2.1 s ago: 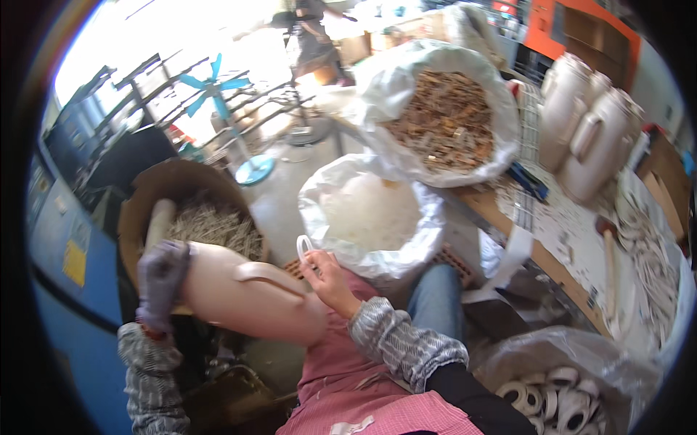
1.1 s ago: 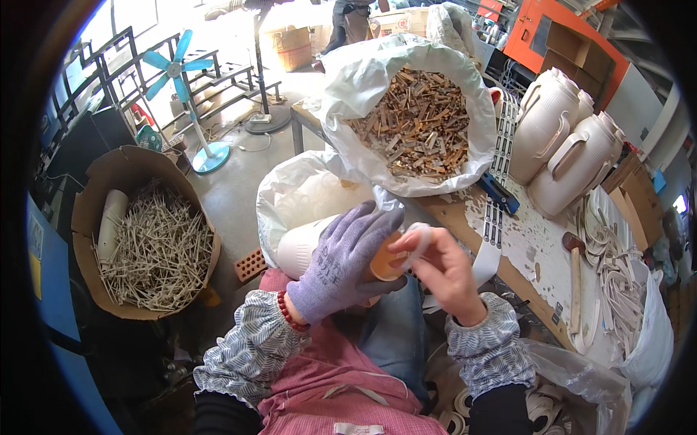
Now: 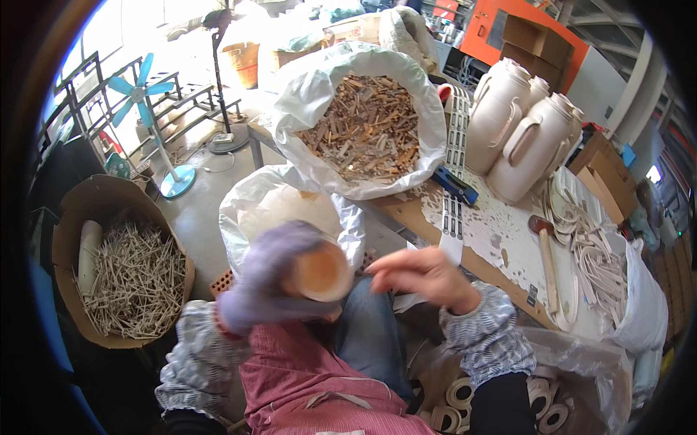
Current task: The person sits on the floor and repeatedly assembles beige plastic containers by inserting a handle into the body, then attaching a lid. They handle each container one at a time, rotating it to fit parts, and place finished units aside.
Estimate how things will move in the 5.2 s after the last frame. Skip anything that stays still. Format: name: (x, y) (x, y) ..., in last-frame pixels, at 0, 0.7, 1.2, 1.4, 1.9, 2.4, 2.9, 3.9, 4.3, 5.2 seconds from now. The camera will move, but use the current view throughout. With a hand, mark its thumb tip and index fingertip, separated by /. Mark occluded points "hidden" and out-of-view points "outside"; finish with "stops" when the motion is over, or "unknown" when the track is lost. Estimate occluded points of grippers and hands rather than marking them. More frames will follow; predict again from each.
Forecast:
beige plastic thermos shell: (310, 272) (257, 325) (330, 342) (328, 370) (325, 371) (322, 372) (331, 364) (296, 344) (300, 344) (368, 358)
copper-colored trim strip: hidden hidden (332, 222) (302, 296) (305, 315) (306, 323) (316, 323) hidden hidden hidden
left hand: (322, 302)/(315, 244) (221, 347)/(201, 310) (286, 332)/(290, 311) (313, 330)/(316, 313) (303, 329)/(302, 309) (299, 338)/(306, 321) (302, 328)/(302, 329) (294, 385)/(281, 353) (295, 387)/(280, 354) (305, 330)/(311, 307)
right hand: (384, 272)/(371, 268) (389, 169)/(392, 165) (329, 212)/(324, 206) (310, 293)/(308, 289) (316, 318)/(310, 308) (322, 329)/(318, 321) (375, 176)/(376, 170) (312, 372)/(312, 365) (313, 375)/(309, 370) (383, 344)/(393, 332)

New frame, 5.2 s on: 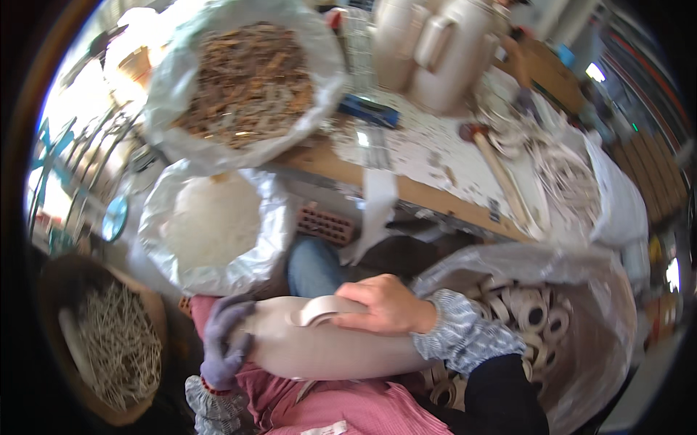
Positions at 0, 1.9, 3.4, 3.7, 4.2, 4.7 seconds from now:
beige plastic thermos shell: (327, 341) (238, 314) (232, 340) (220, 353) (217, 295) (293, 362)
copper-colored trim strip: hidden (178, 299) (286, 330) (234, 294) hidden hidden
beige U-shaped carry handle: (534, 223) (534, 223) (534, 223) (534, 223) (534, 223) (539, 208)
left hand: (251, 336)/(249, 307) (167, 372)/(177, 358) (175, 418)/(159, 404) (147, 363)/(133, 344) (189, 259)/(181, 242) (275, 409)/(273, 375)
right hand: (335, 323)/(344, 303) (334, 271)/(319, 247) (296, 229)/(282, 241) (299, 266)/(294, 262) (528, 202)/(529, 189) (543, 216)/(544, 213)

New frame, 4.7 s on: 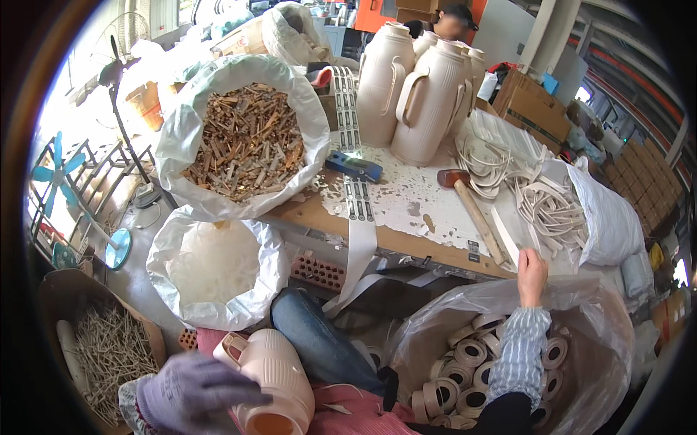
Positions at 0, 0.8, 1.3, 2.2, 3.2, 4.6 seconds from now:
beige plastic thermos shell: (272, 381) (252, 395) (236, 408) (248, 412) (269, 270) (416, 119)
beige U-shaped carry handle: (512, 245) (206, 271) (194, 338) (218, 317) (300, 358) hidden
left hand: (255, 420)/(254, 390) (201, 357)/(206, 358) (221, 408)/(224, 409) (249, 396)/(253, 390) (177, 354)/(172, 346) (211, 430)/(206, 424)
right hand: (520, 252)/(520, 249) (257, 333)/(248, 328) (248, 382)/(239, 376) (285, 356)/(271, 350) (350, 233)/(343, 231) (370, 195)/(366, 185)

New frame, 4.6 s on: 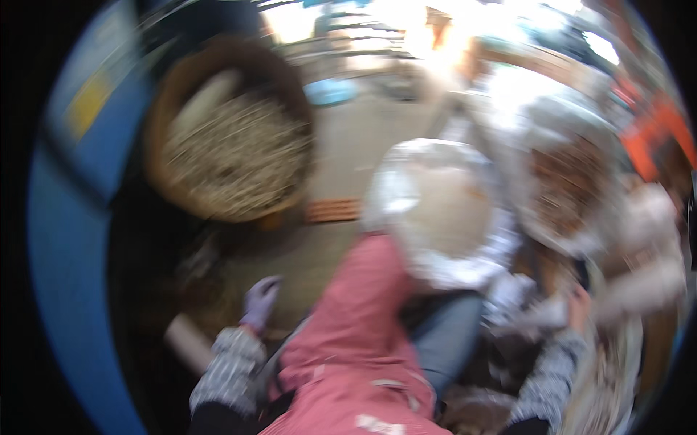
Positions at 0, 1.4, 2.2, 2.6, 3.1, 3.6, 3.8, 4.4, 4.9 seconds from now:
beige plastic thermos shell: (190, 343) (475, 311) (428, 319) (427, 317) (435, 330) (378, 272) (321, 263) (288, 272) (387, 117)
thin beige plastic sprue: hidden (595, 242) hidden hidden (425, 206) (343, 150) (254, 176) hidden hidden
left hand: (274, 286)/(277, 278) (343, 343)/(352, 337) (419, 275)/(436, 241) (416, 303)/(429, 247) (428, 295)/(437, 246) (393, 217)/(380, 146) (283, 204)/(273, 180) (213, 212)/(210, 214) (379, 146)/(389, 97)
right hand: (568, 297)/(573, 287) (518, 295)/(519, 257) (451, 311)/(451, 312) (443, 305)/(444, 307) (451, 293)/(459, 293) (428, 299)/(440, 276) (390, 299)/(387, 281) (448, 246)/(447, 240) (501, 254)/(500, 263)

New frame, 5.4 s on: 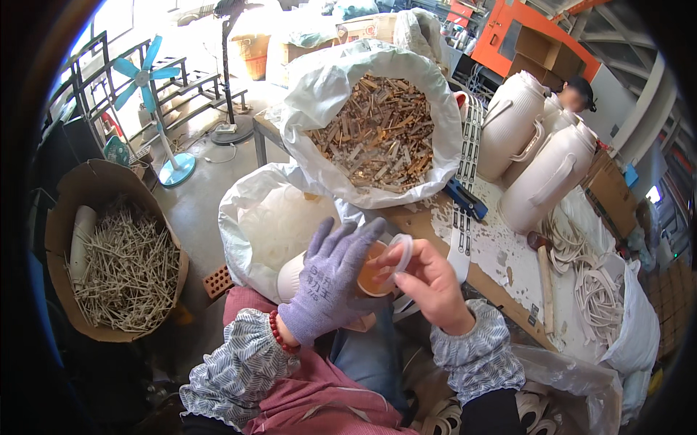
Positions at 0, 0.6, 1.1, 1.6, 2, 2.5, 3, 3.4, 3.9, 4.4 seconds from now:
beige plastic thermos shell: (310, 277) (305, 281) (292, 305) (293, 373) (307, 371) (333, 387) (320, 388) (313, 387) (330, 383) (308, 365)
translucent sealing ring: (397, 258) (378, 297) hidden hidden hidden hidden hidden hidden hidden hidden
copper-colored trim strip: hidden hidden hidden hidden hidden (397, 168) (299, 320) (300, 339) (318, 340) hidden
left hand: (383, 294)/(376, 223) (379, 318)/(391, 261) (350, 271)/(343, 251) (187, 367)/(186, 332) (253, 364)/(244, 337) (292, 355)/(300, 331) (290, 330)/(291, 313) (297, 354)/(303, 331) (301, 345)/(301, 342) (277, 380)/(283, 363)
right hand: (396, 276)/(389, 252) (374, 305)/(370, 294) (445, 255)/(437, 247) (315, 345)/(296, 324) (373, 187)/(370, 180) (389, 169)/(387, 170) (307, 323)/(307, 315) (318, 342)/(314, 334) (330, 262)/(330, 257) (382, 170)/(384, 166)

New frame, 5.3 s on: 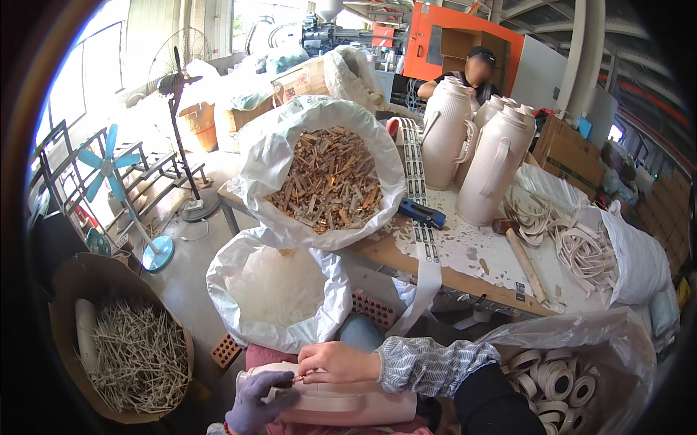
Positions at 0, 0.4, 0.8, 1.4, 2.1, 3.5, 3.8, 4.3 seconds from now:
beige plastic thermos shell: (332, 400) (315, 403) (304, 401) (370, 390) (419, 389) (291, 308) (246, 324) (289, 353)
copper-colored trim strip: hidden hidden hidden (387, 369) (420, 356) hidden hidden (238, 318)
copper-colored trim strip: (298, 378) (307, 410) (311, 427) hidden hidden hidden hidden hidden
left hand: (296, 395)/(294, 377) outside/(297, 420) outside/(292, 420) (297, 394)/(292, 365) (336, 344)/(340, 341) (214, 335)/(225, 326) (186, 362)/(200, 350) (194, 387)/(206, 382)
right hand: (307, 382)/(303, 375) (320, 414)/(316, 409) (325, 432)/(323, 426) (391, 374)/(384, 361) (452, 366)/(449, 356) (404, 395)/(394, 375) outside/(351, 425) (364, 314)/(361, 294)

